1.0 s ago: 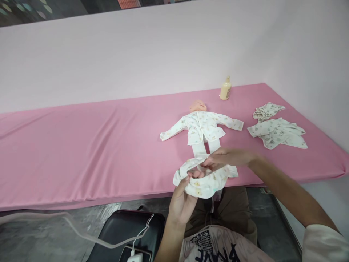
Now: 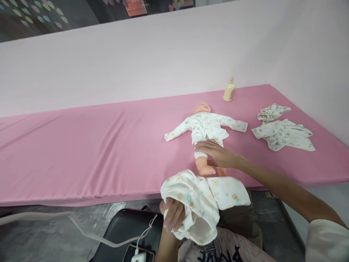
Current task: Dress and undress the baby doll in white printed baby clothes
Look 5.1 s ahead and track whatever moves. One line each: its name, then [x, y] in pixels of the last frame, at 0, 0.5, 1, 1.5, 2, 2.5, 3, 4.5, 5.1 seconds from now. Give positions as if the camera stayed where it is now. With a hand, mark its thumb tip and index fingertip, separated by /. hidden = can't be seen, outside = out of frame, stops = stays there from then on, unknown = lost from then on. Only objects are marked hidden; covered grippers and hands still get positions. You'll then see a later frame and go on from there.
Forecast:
white printed baby pants: [199, 204] [203, 193] [203, 186] [201, 187] [195, 181] [195, 180] [190, 180] [193, 178] [197, 176]
left hand: [163, 201]/[172, 202] [191, 171]/[194, 165] [193, 169]/[195, 160] [190, 171]/[194, 163] [188, 173]/[193, 165] [192, 172]/[195, 165] [193, 172]/[195, 168] [200, 181]/[198, 181] [193, 182]/[189, 179]
right hand: [203, 159]/[194, 153] [206, 153]/[196, 147] [202, 162]/[188, 156] [192, 187]/[196, 184] [193, 191]/[187, 182] [198, 185]/[192, 183] [200, 185]/[194, 182] [201, 173]/[201, 173] [200, 172]/[200, 170]

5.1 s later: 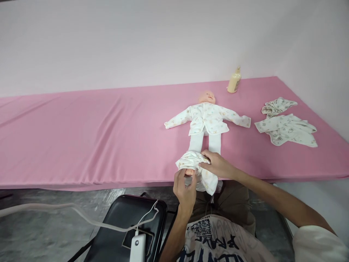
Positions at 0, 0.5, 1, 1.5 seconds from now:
white printed baby pants: [197, 167] [200, 164] [207, 173] [199, 164]
left hand: [193, 173]/[189, 170] [192, 174]/[187, 170] [206, 159]/[204, 149] [187, 149]/[185, 149]
right hand: [201, 163]/[201, 161] [203, 148]/[204, 150] [208, 157]/[209, 157] [210, 163]/[213, 162]

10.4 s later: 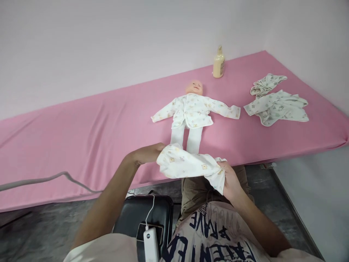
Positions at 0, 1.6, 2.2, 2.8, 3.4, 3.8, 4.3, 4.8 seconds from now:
white printed baby pants: [191, 164] [190, 168] [191, 168] [192, 167] [191, 169] [186, 175] [188, 182] [192, 183]
left hand: [172, 162]/[177, 158] [183, 153]/[183, 152] [183, 159]/[184, 153] [187, 158]/[191, 156] [188, 160]/[187, 172] [186, 141]/[187, 143] [203, 145]/[195, 127] [204, 130]/[196, 124]

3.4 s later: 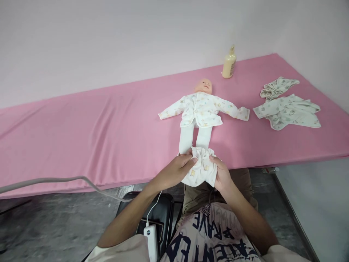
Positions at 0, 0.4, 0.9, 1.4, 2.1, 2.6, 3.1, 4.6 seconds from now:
white printed baby pants: [201, 167] [196, 173] [198, 181] [201, 182] [209, 174] [210, 170] [214, 164] [213, 160]
left hand: [199, 159]/[197, 171] [196, 140]/[196, 142] [212, 145]/[203, 125] [214, 129]/[205, 123] [217, 138]/[204, 126] [216, 138]/[207, 129] [219, 184]/[214, 149] [211, 162]/[219, 153]
right hand: [208, 157]/[202, 152] [199, 161]/[197, 158] [194, 172]/[192, 164] [199, 174]/[198, 166] [218, 165]/[213, 157] [216, 163]/[212, 154] [223, 156]/[210, 152] [218, 178]/[214, 164]

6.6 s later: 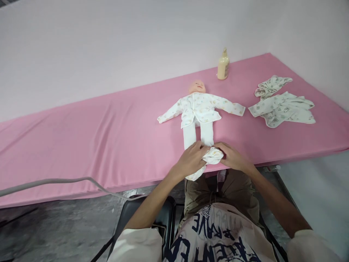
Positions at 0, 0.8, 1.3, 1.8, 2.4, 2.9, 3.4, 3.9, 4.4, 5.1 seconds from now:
white printed baby pants: [209, 158] [205, 160] [199, 160] [199, 152] [198, 152] [198, 152] stops
left hand: [202, 160]/[210, 152] [195, 163]/[196, 149] [181, 150]/[183, 151] [183, 131]/[184, 132] [185, 128]/[184, 134] [186, 130]/[186, 135] [187, 132]/[180, 140] [187, 130]/[182, 138] [184, 124]/[182, 132] [181, 120]/[181, 111]
right hand: [217, 157]/[211, 150] [221, 157]/[214, 146] [215, 156]/[214, 152] [215, 138]/[219, 142] [195, 135]/[198, 136] [202, 132]/[205, 128] [217, 135]/[220, 137] [212, 131]/[212, 133] [214, 130]/[214, 131] [208, 123]/[203, 118]

